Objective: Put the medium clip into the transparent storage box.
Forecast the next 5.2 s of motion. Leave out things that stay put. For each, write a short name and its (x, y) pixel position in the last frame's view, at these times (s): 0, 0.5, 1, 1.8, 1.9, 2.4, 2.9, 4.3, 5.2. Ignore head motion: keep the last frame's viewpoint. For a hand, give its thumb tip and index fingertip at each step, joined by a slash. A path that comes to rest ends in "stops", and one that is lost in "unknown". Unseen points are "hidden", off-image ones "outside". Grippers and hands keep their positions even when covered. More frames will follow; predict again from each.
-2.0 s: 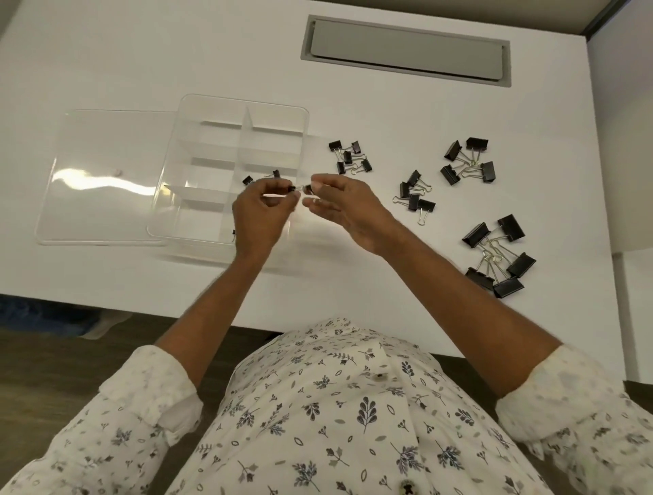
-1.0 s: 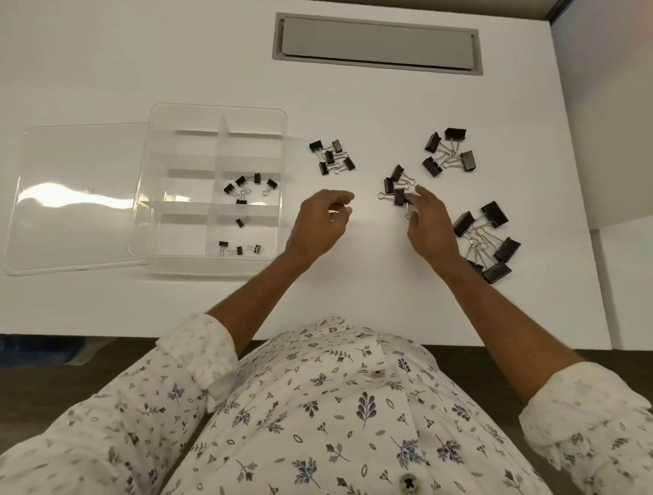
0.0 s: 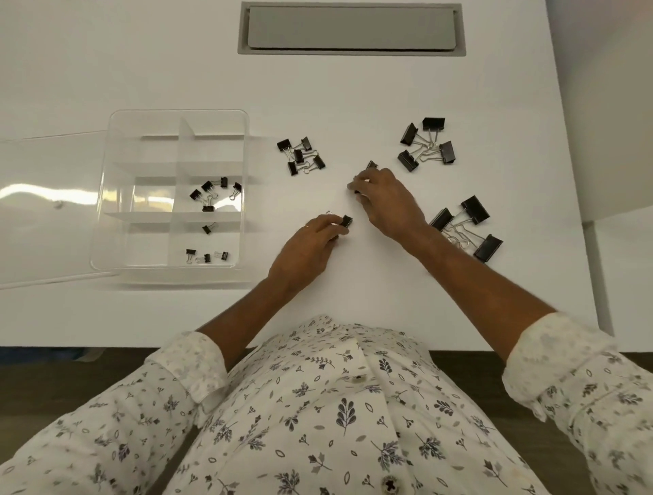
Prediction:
medium black binder clip: (371, 165) (371, 165) (371, 165) (371, 165) (371, 165) (371, 165) (372, 176) (242, 156) (242, 156)
medium black binder clip: (357, 187) (367, 214) (372, 211) (259, 150) (247, 139) (225, 146) (206, 152) stops
medium black binder clip: (346, 220) (342, 226) (342, 226) (342, 226) (342, 226) (342, 226) (345, 227) hidden (221, 155)
medium black binder clip: (337, 226) (315, 236) (317, 244) (222, 152) (218, 143) stops
smallish black binder clip: (293, 168) (293, 168) (293, 168) (293, 168) (293, 168) (293, 168) (293, 168) hidden (306, 169)
smallish black binder clip: (319, 162) (319, 162) (319, 162) (319, 162) (319, 162) (319, 162) (319, 162) hidden (335, 190)
left hand: (332, 243)/(341, 233) (317, 239)/(317, 229) (317, 248)/(319, 240) (206, 154)/(208, 150) (198, 146)/(199, 140) (234, 165)/(231, 149) (335, 235)/(347, 220) (192, 128)/(194, 117) (303, 188)/(309, 173)
right hand: (366, 195)/(356, 187) (371, 221)/(366, 214) (362, 213)/(363, 201) (257, 143)/(248, 145) (240, 126)/(237, 132) (303, 151)/(299, 138) (374, 206)/(363, 187) (234, 91)/(223, 108) (343, 201)/(333, 186)

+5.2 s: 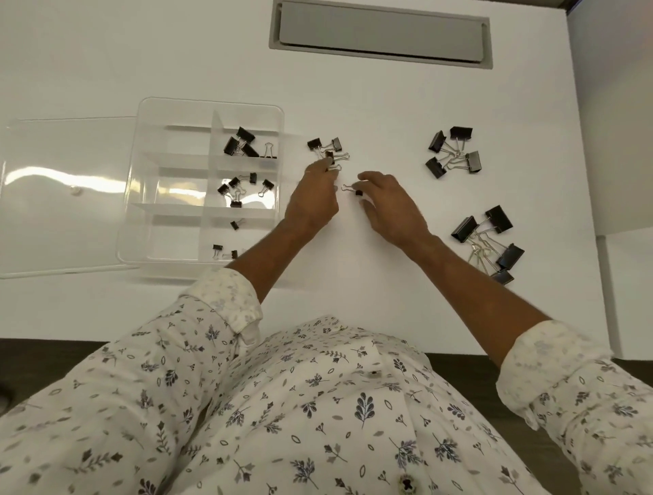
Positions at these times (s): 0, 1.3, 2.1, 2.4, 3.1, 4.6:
smallish black binder clip: (336, 144) (336, 144) (336, 144) hidden hidden (366, 217)
smallish black binder clip: (330, 156) (323, 170) (335, 175) (300, 151) hidden (192, 136)
smallish black binder clip: (331, 169) (310, 187) (287, 194) (251, 182) hidden (168, 154)
smallish black binder clip: (358, 192) hidden hidden (304, 159) hidden (166, 139)
left hand: (329, 189)/(335, 174) (293, 186)/(306, 175) (269, 183)/(280, 178) (229, 158)/(248, 162) (131, 122)/(154, 111) (314, 187)/(314, 180)
right hand: (368, 203)/(359, 188) (331, 171)/(343, 174) (317, 155)/(318, 165) (298, 141)/(278, 146) (187, 74)/(190, 99) (381, 223)/(369, 211)

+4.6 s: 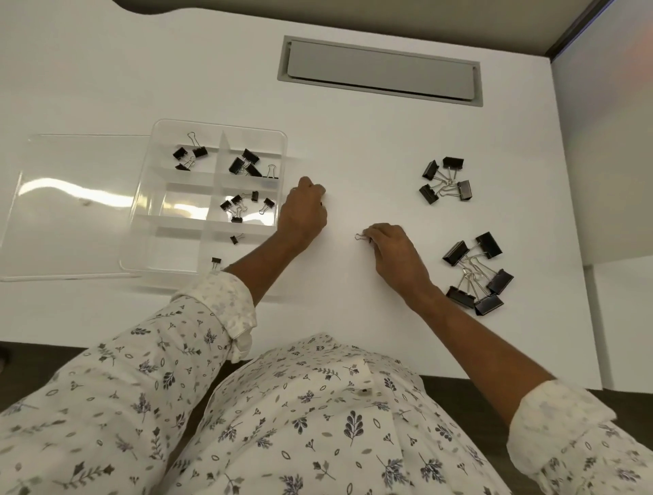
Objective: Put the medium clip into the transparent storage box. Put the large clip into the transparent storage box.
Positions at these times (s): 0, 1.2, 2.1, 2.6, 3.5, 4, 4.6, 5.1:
smallish black binder clip: (365, 238) (182, 140) hidden hidden hidden hidden hidden hidden
extra-large black binder clip: (489, 304) (489, 304) (489, 304) (476, 306) (450, 290) (379, 263) (231, 204) (193, 210)
extra-large black binder clip: (460, 297) (460, 297) (460, 297) (453, 296) (393, 276) (285, 244) (172, 207) (172, 207)
left hand: (317, 206)/(317, 200) (136, 117)/(162, 128) (336, 213)/(341, 206) (449, 311)/(455, 290) (398, 264)/(406, 269) (288, 240)/(296, 231) (158, 192)/(160, 175) (147, 188)/(159, 176)
right hand: (379, 244)/(368, 232) (204, 145)/(190, 128) (392, 261)/(390, 249) (475, 332)/(487, 310) (473, 296)/(453, 291) (397, 263)/(380, 263) (225, 191)/(221, 203) (205, 192)/(202, 182)

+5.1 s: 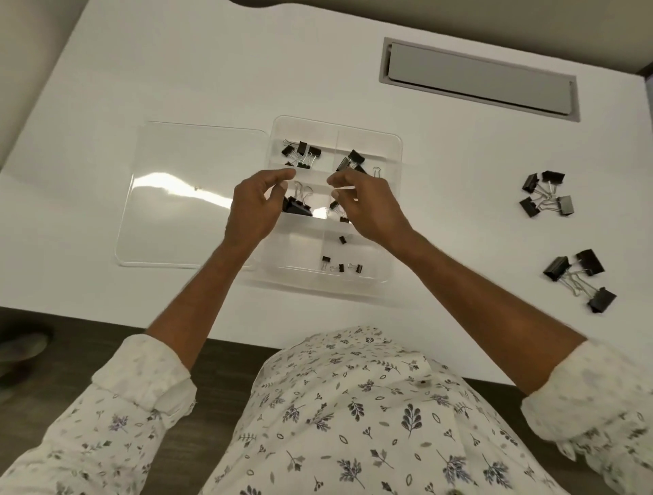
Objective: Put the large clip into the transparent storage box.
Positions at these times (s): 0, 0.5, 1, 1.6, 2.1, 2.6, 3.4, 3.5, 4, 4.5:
extra-large black binder clip: (556, 268) (556, 268) (556, 268) (559, 264) (532, 283) (519, 284) (487, 237) (456, 221) (291, 182) (285, 189)
extra-large black binder clip: (590, 262) (590, 262) (590, 262) (590, 262) (589, 260) (589, 263) (539, 249) (509, 247) (386, 199) (315, 189)
extra-large black binder clip: (601, 300) (601, 300) (586, 299) (577, 303) (579, 265) (577, 267) (532, 253) (503, 249) (380, 203) (313, 193)
left hand: (284, 185)/(293, 174) (382, 222)/(389, 210) (521, 275)/(524, 260) (550, 287)/(566, 266) (547, 301)/(549, 274) (538, 305)/(533, 273) (499, 236)/(497, 238) (480, 227)/(467, 220) (301, 200)/(293, 174) (256, 181)/(269, 156)
right hand: (340, 193)/(334, 183) (426, 236)/(422, 229) (593, 297)/(596, 286) (593, 325)/(606, 308) (609, 287)/(602, 254) (596, 284)/(593, 258) (567, 246)/(527, 250) (537, 242)/(502, 247) (374, 202)/(374, 205) (311, 202)/(311, 169)

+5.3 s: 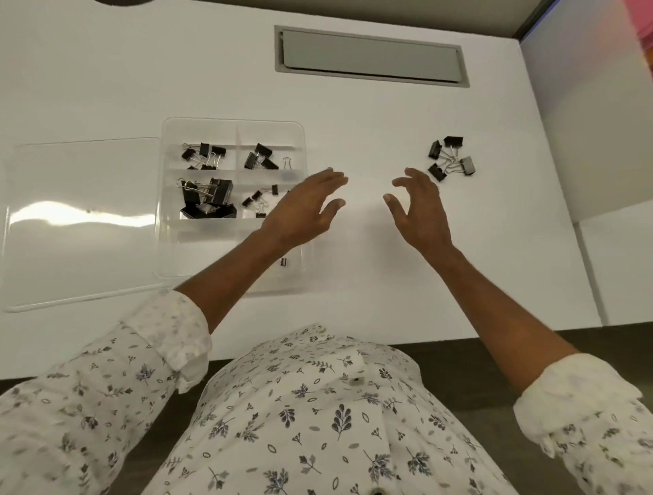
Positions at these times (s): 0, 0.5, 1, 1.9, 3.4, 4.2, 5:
large black binder clip: (435, 150) (435, 150) (435, 150) (435, 150) (435, 150) (430, 182) (308, 231)
large black binder clip: (453, 142) (453, 142) (453, 142) (453, 142) (453, 142) (462, 212) (376, 226)
large black binder clip: (467, 165) (466, 165) (475, 218) (302, 238) (230, 246) stops
large black binder clip: (437, 173) (437, 173) (436, 179) (224, 246) (188, 258) stops
left hand: (340, 201)/(343, 179) (418, 210)/(415, 190) (443, 188)/(438, 178) (236, 260)/(218, 236) (408, 201)/(410, 176) (438, 182)/(444, 178) (324, 217)/(336, 224)
right hand: (390, 197)/(396, 185) (465, 194)/(464, 172) (483, 224)/(477, 218) (299, 247)/(294, 237) (469, 177)/(464, 154) (470, 222)/(472, 213) (417, 210)/(388, 216)

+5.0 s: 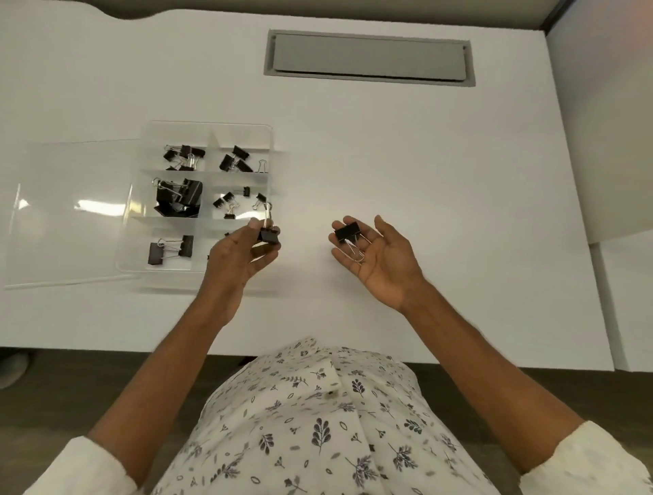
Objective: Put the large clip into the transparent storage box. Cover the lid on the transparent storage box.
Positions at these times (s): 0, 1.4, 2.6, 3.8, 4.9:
large black binder clip: (267, 235) (197, 247) (197, 247) (197, 247) hidden
large black binder clip: (348, 234) (231, 251) stops
clear plastic lid: (71, 212) (71, 212) (163, 196) (233, 206) (238, 209)
left hand: (258, 222)/(276, 231) (41, 268)/(4, 262) (77, 272)/(115, 217) (159, 235)/(153, 200) (181, 224)/(180, 193)
right hand: (373, 220)/(348, 224) (24, 291)/(39, 268) (149, 243)/(176, 233) (272, 272)/(291, 255) (258, 254)/(284, 227)

